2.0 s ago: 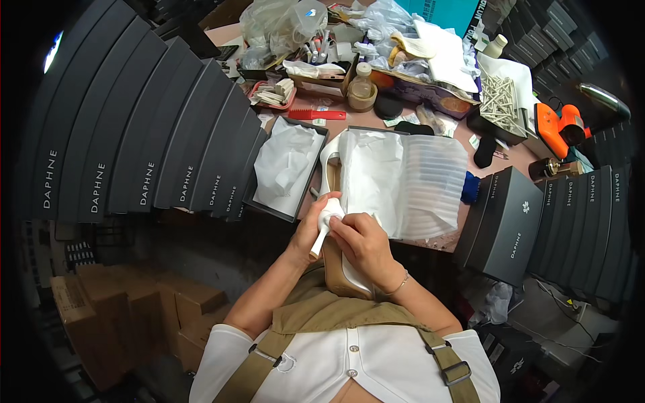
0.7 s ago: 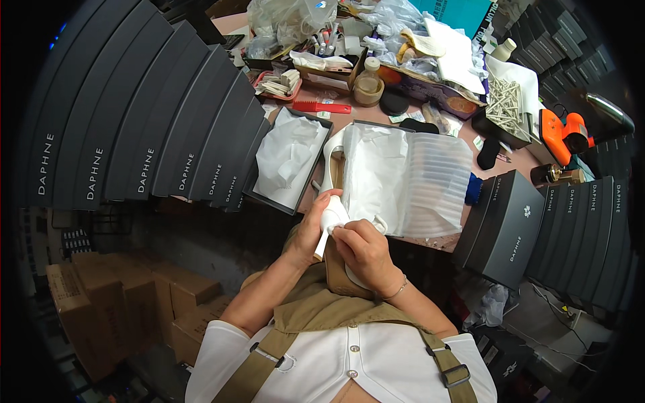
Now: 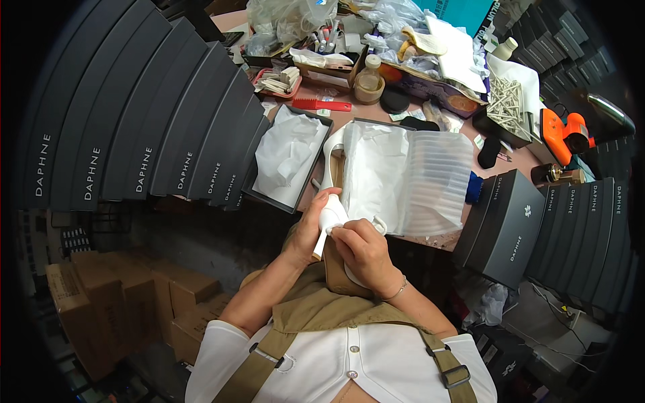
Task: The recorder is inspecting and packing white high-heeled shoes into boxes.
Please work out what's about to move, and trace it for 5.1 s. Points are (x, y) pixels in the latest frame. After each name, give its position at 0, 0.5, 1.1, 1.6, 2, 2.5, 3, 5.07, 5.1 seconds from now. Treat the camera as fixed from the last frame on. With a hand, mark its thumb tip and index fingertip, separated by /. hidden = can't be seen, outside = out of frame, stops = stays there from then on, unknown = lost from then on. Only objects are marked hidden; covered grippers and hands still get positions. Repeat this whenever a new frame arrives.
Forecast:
white high-heeled shoe: (340, 249) (339, 247) (337, 247) (337, 245) (337, 248) (266, 178) (266, 166) (254, 183) (255, 183)
white wiping cloth: (334, 226) (332, 220) (334, 231) (343, 236) (328, 221) (399, 219) (482, 176) (477, 148) (477, 148)
left hand: (321, 193)/(336, 190) (319, 192)/(336, 189) (317, 194)/(332, 190) (316, 192)/(335, 186) (322, 198)/(337, 189) (218, 115)/(246, 100) (229, 108)/(253, 96) (214, 194)/(235, 181) (212, 195)/(233, 183)
right hand: (338, 238)/(336, 229) (337, 234)/(336, 224) (334, 238)/(331, 229) (346, 243)/(346, 239) (335, 234)/(332, 227) (406, 208)/(405, 206) (505, 149)/(507, 147) (350, 260)/(349, 243) (351, 260)/(349, 243)

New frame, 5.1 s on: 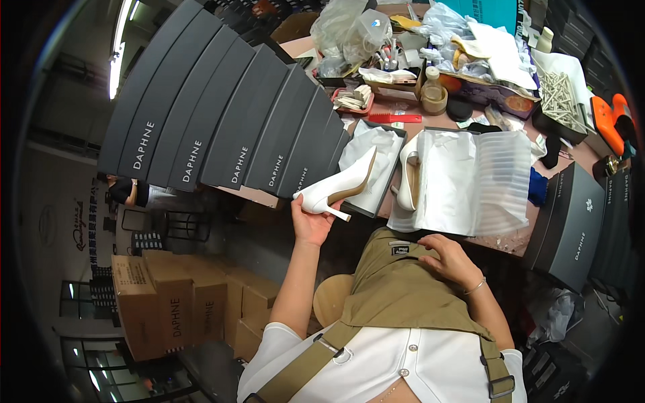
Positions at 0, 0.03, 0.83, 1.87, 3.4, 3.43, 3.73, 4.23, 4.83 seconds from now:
white high-heeled shoe: (338, 186) (338, 187) (396, 190) (433, 240) (464, 206) (463, 206) (446, 174) (445, 161) (438, 166)
crumpled paper stuffing: hidden hidden (413, 175) hidden hidden hidden (472, 94) hidden hidden
left hand: (301, 194)/(320, 185) (300, 195)/(319, 186) (354, 212)/(367, 188) (419, 204)/(438, 209) (433, 186)/(442, 189) (435, 188)/(442, 191) (418, 167)/(440, 167) (425, 155)/(447, 158) (416, 159)/(439, 160)
right hand: (424, 258)/(424, 241) (424, 257)/(424, 242) (420, 235)/(430, 203) (432, 213)/(435, 210) (448, 195)/(445, 188) (450, 196)/(447, 190) (475, 93)/(477, 94) (466, 74)/(466, 73) (455, 79)/(459, 77)

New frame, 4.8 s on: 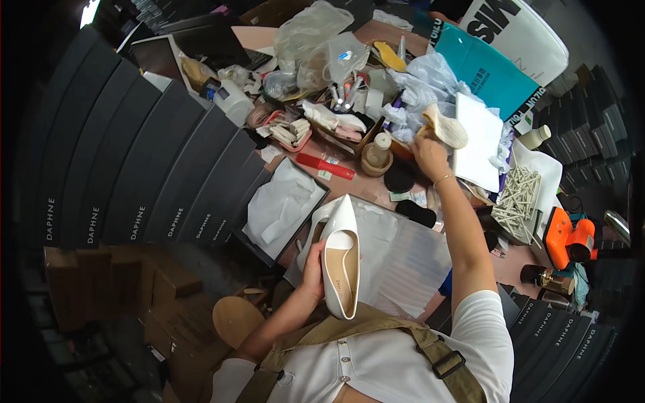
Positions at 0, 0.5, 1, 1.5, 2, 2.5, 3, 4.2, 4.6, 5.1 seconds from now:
white high-heeled shoe: (341, 260) (307, 260) (302, 277) (310, 277) (319, 295) (337, 262) (340, 279) stops
folded white tissue packet: hidden hidden hidden hidden hidden hidden (330, 146) (313, 276) (319, 278) (324, 265)
left hand: (323, 239)/(351, 241) (294, 237)/(323, 234) (314, 264)/(344, 264) (317, 273)/(352, 273) (291, 265)/(321, 263) (316, 272)/(306, 258) (307, 253)/(296, 233) (305, 281)/(313, 273) (309, 275)/(320, 270) (330, 277)/(329, 269)
right hand: (411, 145)/(418, 144) (407, 174)/(407, 161) (322, 331)/(321, 320) (319, 347)/(314, 329) (345, 307)/(350, 290) (341, 219)/(339, 205) (343, 161)/(347, 159) (332, 292)/(326, 283) (338, 293)/(328, 287) (345, 266)/(344, 266)

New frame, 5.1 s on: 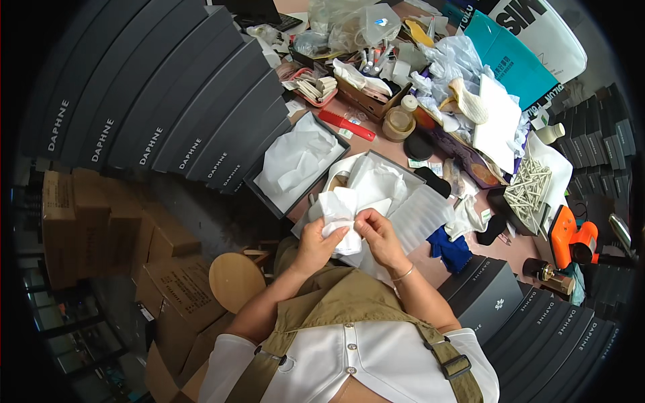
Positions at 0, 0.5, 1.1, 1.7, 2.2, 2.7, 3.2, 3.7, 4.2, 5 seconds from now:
white high-heeled shoe: (350, 240) (350, 240) (350, 240) (350, 240) (350, 240) (350, 240) (361, 224) (344, 208) (351, 229) (360, 234)
folded white tissue packet: (340, 216) (340, 111) (342, 105) (341, 106) (343, 107) (343, 107) hidden hidden hidden hidden
left hand: (345, 229)/(345, 221) (344, 121)/(324, 103) (352, 110)/(344, 100) (358, 114)/(350, 106) (356, 114)/(349, 108) (362, 116)/(352, 109) (347, 256)/(344, 245) (290, 234)/(314, 225) (294, 239)/(314, 241) (312, 242)/(333, 247)
right hand: (361, 218)/(360, 220) (379, 209)/(377, 210) (380, 214)/(378, 214) (380, 215)/(380, 215) (381, 216)/(381, 216) (378, 219)/(378, 219) (393, 216)/(394, 217) (399, 231)/(399, 228) (377, 267)/(377, 260) (347, 272)/(346, 264)

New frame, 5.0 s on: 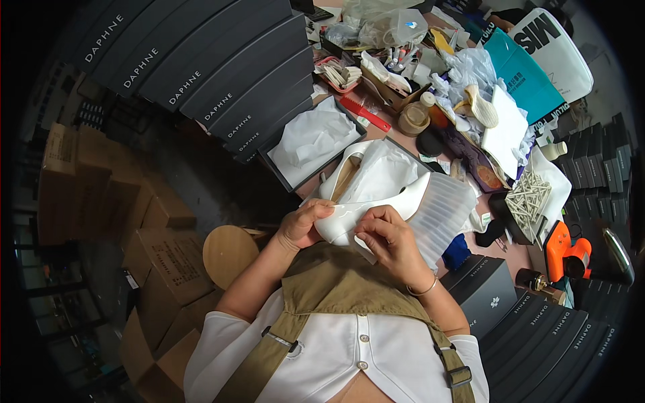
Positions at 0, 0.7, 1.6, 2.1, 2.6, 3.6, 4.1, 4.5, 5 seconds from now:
white high-heeled shoe: (371, 210) (368, 209) (341, 204) (351, 215) (331, 222) (404, 232) (413, 246) (347, 235) (439, 254)
left hand: (327, 207)/(345, 216) (325, 211)/(340, 213) (290, 189)/(310, 195) (334, 156)/(354, 176) (337, 171)/(351, 189) (344, 210)/(346, 203) (344, 227)/(353, 211) (328, 230)/(355, 226) (342, 179)/(341, 160)
right hand: (360, 238)/(360, 229) (354, 235)/(353, 225) (379, 235)/(386, 222) (351, 265)/(374, 239) (311, 265)/(343, 250) (366, 246)/(384, 252) (371, 255)/(388, 265) (388, 271)/(378, 234) (407, 271)/(429, 267)

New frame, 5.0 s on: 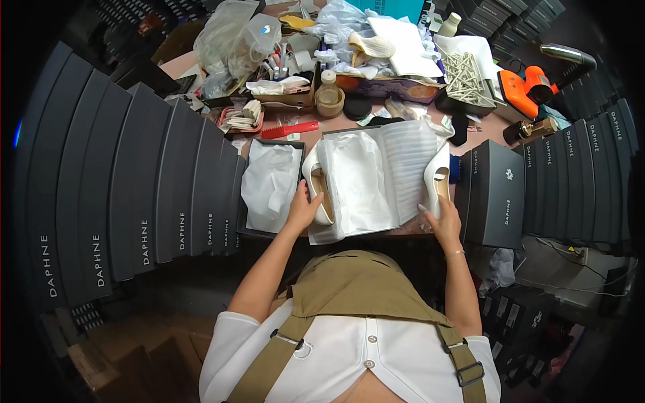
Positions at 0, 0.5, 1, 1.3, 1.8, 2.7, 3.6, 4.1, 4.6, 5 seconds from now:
white high-heeled shoe: (319, 186) (344, 174) (377, 208) (343, 217) (327, 211) (375, 182) (371, 228) (443, 223) (360, 168) (364, 168)
translucent white shoe bag: (270, 184) (270, 184) (291, 184) (274, 177) (294, 200) (374, 182) (364, 228) (437, 220) (357, 168) (361, 170)
ribbed white foam sheet: (399, 173) (399, 173) (399, 173) (399, 173) (399, 173) (399, 173) (399, 173) (395, 164) (395, 159) (396, 165)
left hand: (318, 195)/(304, 180) (332, 202)/(329, 183) (304, 161)/(295, 169) (294, 209)/(284, 207) (273, 216)/(280, 193) (368, 262)/(386, 248) (353, 217)/(339, 180) (326, 215)/(326, 216) (361, 229)/(357, 219) (369, 220)/(366, 215)
right hand: (427, 214)/(440, 196) (347, 231)/(356, 191) (413, 253)/(391, 227) (383, 230)/(357, 226) (359, 230)/(342, 219) (367, 205)/(357, 192) (385, 222)/(371, 212) (453, 226)/(445, 206) (366, 166)/(378, 146) (429, 200)/(437, 188)

